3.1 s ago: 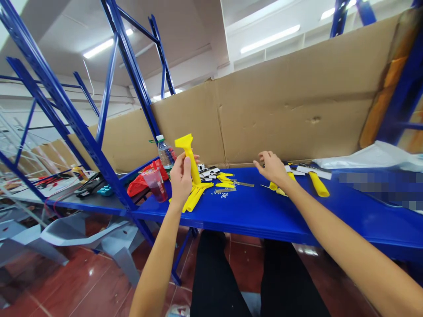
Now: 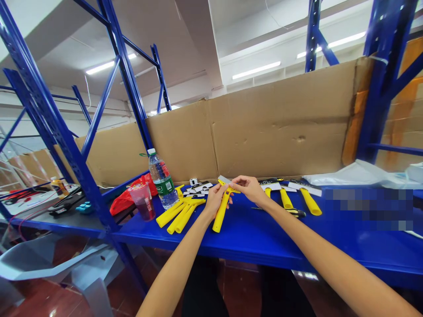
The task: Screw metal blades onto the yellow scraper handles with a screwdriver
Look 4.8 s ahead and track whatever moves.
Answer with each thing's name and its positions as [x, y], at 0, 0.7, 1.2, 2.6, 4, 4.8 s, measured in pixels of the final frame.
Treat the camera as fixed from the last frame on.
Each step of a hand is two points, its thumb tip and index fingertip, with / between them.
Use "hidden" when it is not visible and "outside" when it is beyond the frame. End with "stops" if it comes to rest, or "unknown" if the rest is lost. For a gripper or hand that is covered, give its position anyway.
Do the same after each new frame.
yellow scraper handle: [223, 206] [204, 197] [205, 199] [210, 201] stops
metal scraper blade: [227, 181] [195, 174] [199, 176] [208, 179] hidden hidden
yellow blade clamp plate: hidden hidden hidden [218, 170] [213, 180] [216, 180]
left hand: [231, 183]/[229, 187] [192, 172]/[198, 180] [196, 174]/[202, 182] [209, 177]/[208, 184] [214, 179]/[215, 185] [218, 182]/[216, 187]
right hand: [229, 184]/[231, 186] [226, 196]/[226, 195] [215, 192]/[215, 188] [220, 170]/[224, 172] [215, 179]/[215, 180] [215, 177]/[217, 177]

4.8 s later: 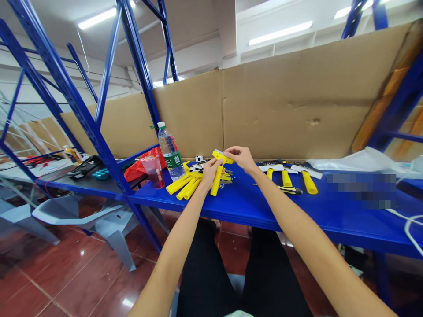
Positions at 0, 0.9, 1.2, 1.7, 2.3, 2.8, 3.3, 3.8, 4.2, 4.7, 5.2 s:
yellow scraper handle: [217, 176] [218, 177] [217, 177] [218, 178] [217, 178] [198, 187] [198, 195] [200, 198] [200, 198] stops
metal scraper blade: hidden [221, 153] [221, 153] hidden hidden hidden hidden hidden hidden [207, 174] [208, 176]
yellow blade clamp plate: [223, 157] [224, 158] [224, 158] [224, 159] [224, 158] [193, 166] [195, 173] [201, 175] [202, 176] [205, 176] [207, 179]
left hand: [225, 159]/[222, 164] [226, 160]/[224, 162] [226, 160]/[224, 162] [226, 161]/[224, 163] [227, 161]/[223, 164] [195, 166]/[194, 171] [196, 173]/[197, 177] [203, 175]/[203, 180] [204, 176]/[204, 181] [205, 176]/[206, 180] [210, 178]/[209, 184]
right hand: [223, 154]/[224, 154] [225, 155]/[224, 153] [224, 156]/[223, 154] [225, 156]/[223, 156] [225, 156]/[223, 155] [217, 173]/[219, 173] [222, 189]/[222, 186] [221, 189]/[224, 187] [222, 188]/[225, 186] [223, 160]/[225, 163] [210, 168]/[212, 166]

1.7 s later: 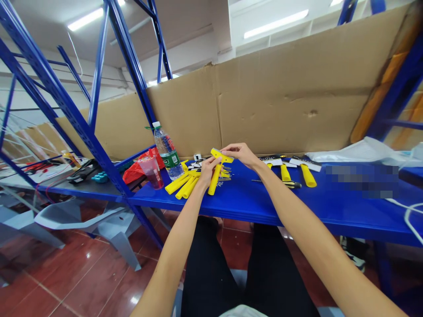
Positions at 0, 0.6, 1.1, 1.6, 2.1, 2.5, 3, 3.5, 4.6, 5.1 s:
yellow scraper handle: [215, 175] [215, 176] [196, 186] [196, 194] [199, 196] stops
yellow blade clamp plate: [221, 156] [221, 156] [190, 165] [193, 172] [199, 174] [199, 174] [202, 174] [205, 177] stops
left hand: [223, 158]/[222, 160] [223, 158]/[221, 161] [191, 165]/[191, 170] [194, 171]/[195, 176] [201, 174]/[201, 179] [201, 174]/[202, 179] [203, 174]/[204, 179] [208, 176]/[207, 182] stops
right hand: [221, 154]/[220, 153] [221, 153]/[220, 152] [215, 171]/[216, 170] [220, 186]/[220, 183] [220, 186]/[223, 184] [221, 185]/[224, 184] [221, 158]/[223, 161] [207, 166]/[210, 164] [213, 167]/[218, 165] [220, 185]/[220, 183]

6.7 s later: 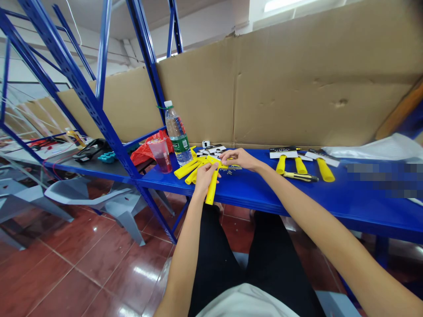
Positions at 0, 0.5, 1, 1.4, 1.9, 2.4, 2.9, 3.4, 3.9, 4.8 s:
yellow scraper handle: [213, 184] [213, 184] [212, 185] [214, 185] [221, 182] [222, 170] [220, 176] stops
left hand: [220, 162]/[219, 168] [220, 162]/[219, 168] [221, 161]/[219, 168] [221, 163]/[217, 164] [226, 177]/[229, 166] [224, 176]/[228, 163] [230, 170]/[224, 161] [219, 167]/[216, 153] stops
right hand: [222, 164]/[223, 163] [221, 167]/[222, 161] [221, 165]/[221, 164] [221, 166]/[222, 164] [223, 165]/[225, 164] [225, 163]/[227, 163] [233, 142]/[232, 149] [244, 166]/[242, 163] [243, 167]/[244, 165] [239, 168]/[241, 166]

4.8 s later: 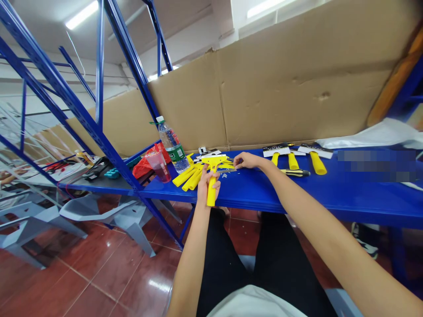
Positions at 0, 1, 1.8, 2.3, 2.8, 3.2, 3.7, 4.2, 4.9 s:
right hand: [234, 170]/[236, 168] [235, 179]/[234, 174] [230, 175]/[233, 173] [233, 169]/[233, 167] [234, 171]/[245, 173] [234, 175]/[237, 171] [241, 174]/[239, 170] [235, 178]/[234, 175] [225, 156]/[229, 156]

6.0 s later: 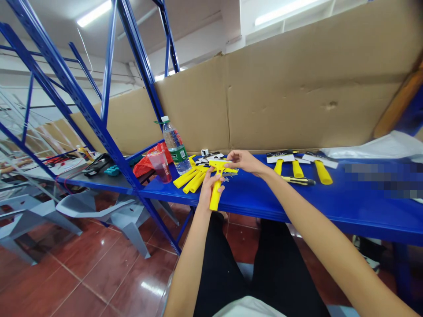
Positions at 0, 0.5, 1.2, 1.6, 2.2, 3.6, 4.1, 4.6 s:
yellow scraper handle: [217, 186] [215, 185] [217, 192] [220, 193] [227, 197] [229, 200] [227, 200] [225, 201]
yellow and black screwdriver: [296, 180] [296, 180] [292, 180] [307, 169] [281, 183] [289, 186] [277, 190] [277, 188]
left hand: [220, 176]/[213, 168] [216, 175]/[213, 168] [220, 181]/[214, 173] [223, 183]/[216, 175] [234, 188]/[226, 177] [240, 193]/[230, 182] stops
right hand: [223, 169]/[228, 162] [220, 167]/[225, 165] [298, 182]/[296, 179] [309, 175]/[312, 166] [282, 187]/[279, 180] [283, 184]/[285, 182] [286, 197]/[272, 197] [279, 194]/[275, 187]

